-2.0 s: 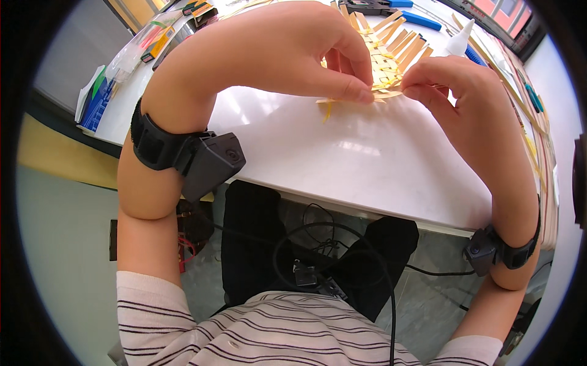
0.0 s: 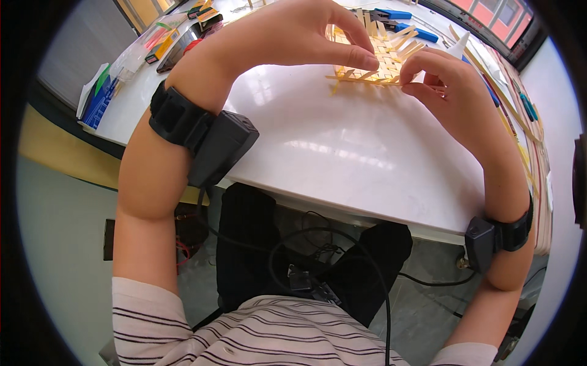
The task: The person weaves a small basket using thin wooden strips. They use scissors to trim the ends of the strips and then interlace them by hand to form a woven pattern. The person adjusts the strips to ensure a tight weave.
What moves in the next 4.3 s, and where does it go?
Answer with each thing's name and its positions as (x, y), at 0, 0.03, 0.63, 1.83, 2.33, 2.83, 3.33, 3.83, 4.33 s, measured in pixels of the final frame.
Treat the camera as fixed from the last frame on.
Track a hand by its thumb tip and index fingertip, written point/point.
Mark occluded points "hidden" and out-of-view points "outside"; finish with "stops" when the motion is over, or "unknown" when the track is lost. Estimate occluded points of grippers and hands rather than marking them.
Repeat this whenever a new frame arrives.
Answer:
woven wooden strip basket: (374, 55) (374, 55) (379, 54) (382, 54) (381, 51) (383, 50) (385, 51) (361, 48) (361, 56)
thin wooden weaving strip: (376, 82) (376, 82) (386, 84) (387, 84) (383, 84) (384, 84) (385, 84) (363, 74) (368, 76)
left hand: (366, 68)/(364, 60) (368, 64)/(366, 57) (369, 86)/(368, 74) (366, 78)/(356, 68) (389, 62)/(369, 49) (378, 53)/(364, 43) (380, 63)/(367, 56) (390, 54)/(368, 51) (385, 53)/(361, 50)
right hand: (407, 90)/(409, 81) (408, 90)/(409, 81) (409, 90)/(411, 83) (411, 91)/(412, 84) (408, 90)/(408, 85) (407, 93)/(407, 87) (407, 96)/(407, 89) (387, 76)/(384, 67) (398, 82)/(394, 75)

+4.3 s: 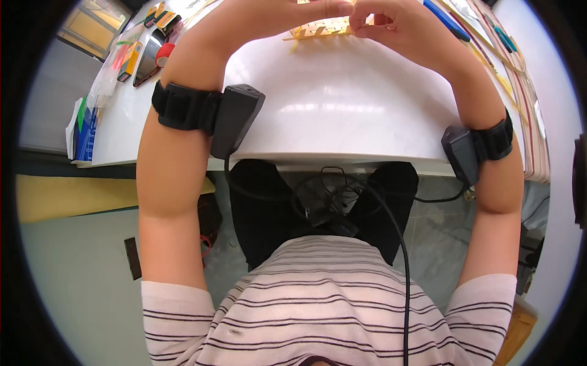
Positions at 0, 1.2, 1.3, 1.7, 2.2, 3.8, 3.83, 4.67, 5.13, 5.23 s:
woven wooden strip basket: (323, 18) (329, 11) (331, 11) (335, 6) (336, 7) (340, 6) stops
thin wooden weaving strip: (334, 35) (341, 34) (341, 34) (346, 33) (346, 33) (351, 27) (350, 27) stops
left hand: (345, 12)/(322, 13) (325, 7)/(314, 3) (329, 20)/(318, 14) (326, 28)/(315, 26) (325, 33)/(320, 29) (333, 30)/(329, 27) stops
right hand: (364, 35)/(359, 29) (365, 33)/(365, 26) (364, 33)/(364, 28) (367, 33)/(365, 28) (365, 32)/(363, 24) (364, 27)/(355, 17) (363, 26)/(355, 16) (364, 30)/(357, 29) (366, 29)/(354, 24) (365, 28)/(354, 25)

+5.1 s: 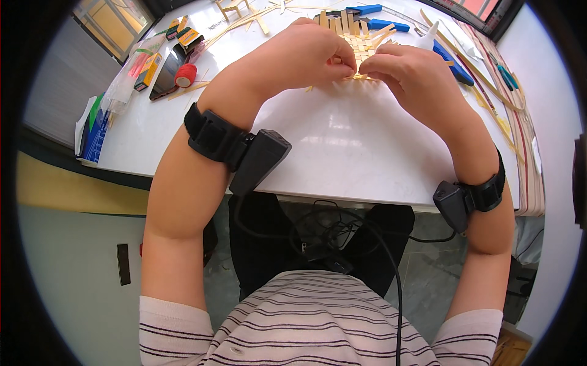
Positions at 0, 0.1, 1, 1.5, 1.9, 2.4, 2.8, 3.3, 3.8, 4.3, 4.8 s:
right hand: (377, 74)/(366, 69) (376, 73)/(366, 69) (382, 69)/(369, 69) (387, 68)/(369, 66) (389, 62)/(371, 63) (389, 63)/(372, 60) (385, 61)/(372, 60) (385, 63)/(374, 61) (377, 67)/(372, 66) (382, 66)/(375, 67) (382, 68)/(373, 68)

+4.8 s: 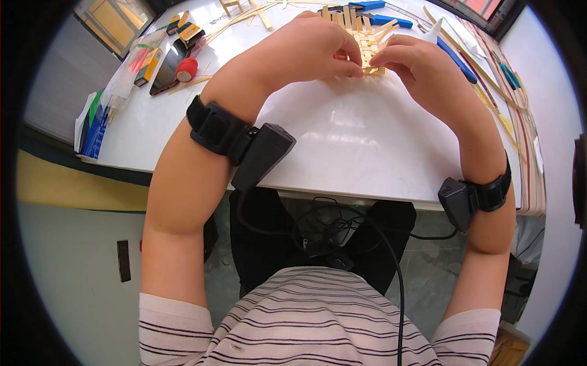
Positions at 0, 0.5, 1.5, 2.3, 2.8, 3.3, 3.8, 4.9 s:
woven wooden strip basket: (363, 45) (361, 44) (363, 42) (362, 44) (356, 44) (355, 57) (350, 46) (347, 48)
thin wooden weaving strip: (368, 70) (366, 73) (367, 76) (365, 73) (360, 71) (362, 79) (359, 79) (356, 80)
left hand: (353, 71)/(351, 65) (349, 73)/(348, 69) (349, 73)/(345, 75) (347, 70)/(341, 71) (345, 54)/(334, 40) (343, 39)/(335, 27) (250, 29)/(244, 26) (236, 32)/(231, 31)
right hand: (386, 63)/(377, 63) (389, 69)/(378, 68) (388, 74)/(378, 73) (390, 70)/(380, 68) (390, 68)/(381, 64) (395, 74)/(386, 71) stops

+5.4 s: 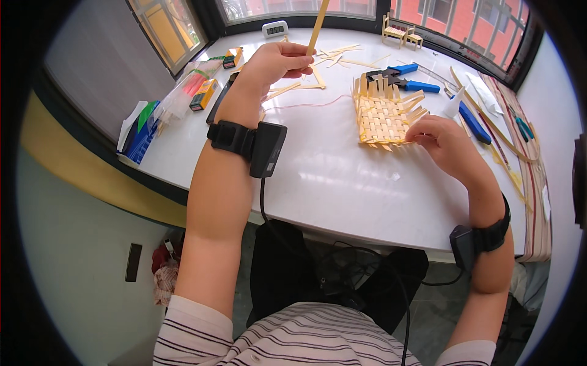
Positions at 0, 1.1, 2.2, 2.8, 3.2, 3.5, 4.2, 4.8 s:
flat wooden strip: (318, 26) (414, 74) (413, 129) (409, 125) (427, 106) (451, 122) (410, 122) (382, 137)
left hand: (313, 57)/(310, 54) (377, 101)/(374, 97) (384, 126)/(378, 117) (387, 118)/(387, 115) (385, 109)/(388, 102) (401, 125)/(405, 118) (393, 118)/(385, 116) (359, 128)/(365, 123)
right hand: (417, 141)/(413, 139) (417, 136)/(410, 134) (440, 129)/(433, 122) (441, 125)/(437, 130) (460, 111)/(445, 89) (440, 127)/(428, 130) (426, 129)/(422, 127) (413, 140)/(415, 135)

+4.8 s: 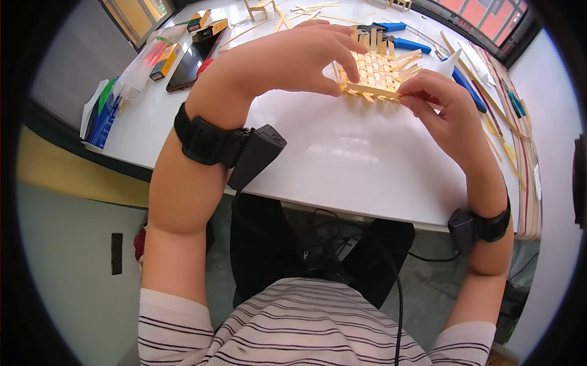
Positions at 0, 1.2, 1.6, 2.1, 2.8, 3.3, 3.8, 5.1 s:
woven wooden strip basket: (374, 71) (376, 72) (376, 71) (380, 71) (383, 85) (385, 77) (369, 83) (386, 72)
flat wooden strip: (371, 90) (373, 94) (373, 95) (383, 91) (405, 106) (426, 93) (391, 109) (382, 96)
left hand: (339, 83)/(346, 79) (347, 86)/(348, 87) (344, 91)/(346, 86) (356, 89)/(350, 82) (348, 77)/(359, 69) (371, 72)/(389, 50) (344, 84)/(370, 57) (356, 91)/(359, 88)
right hand: (405, 99)/(406, 93) (400, 100)/(400, 93) (400, 99)/(402, 95) (405, 95)/(402, 82) (422, 100)/(420, 97) (435, 89)/(434, 86) (407, 102)/(408, 98) (407, 98)/(406, 95)

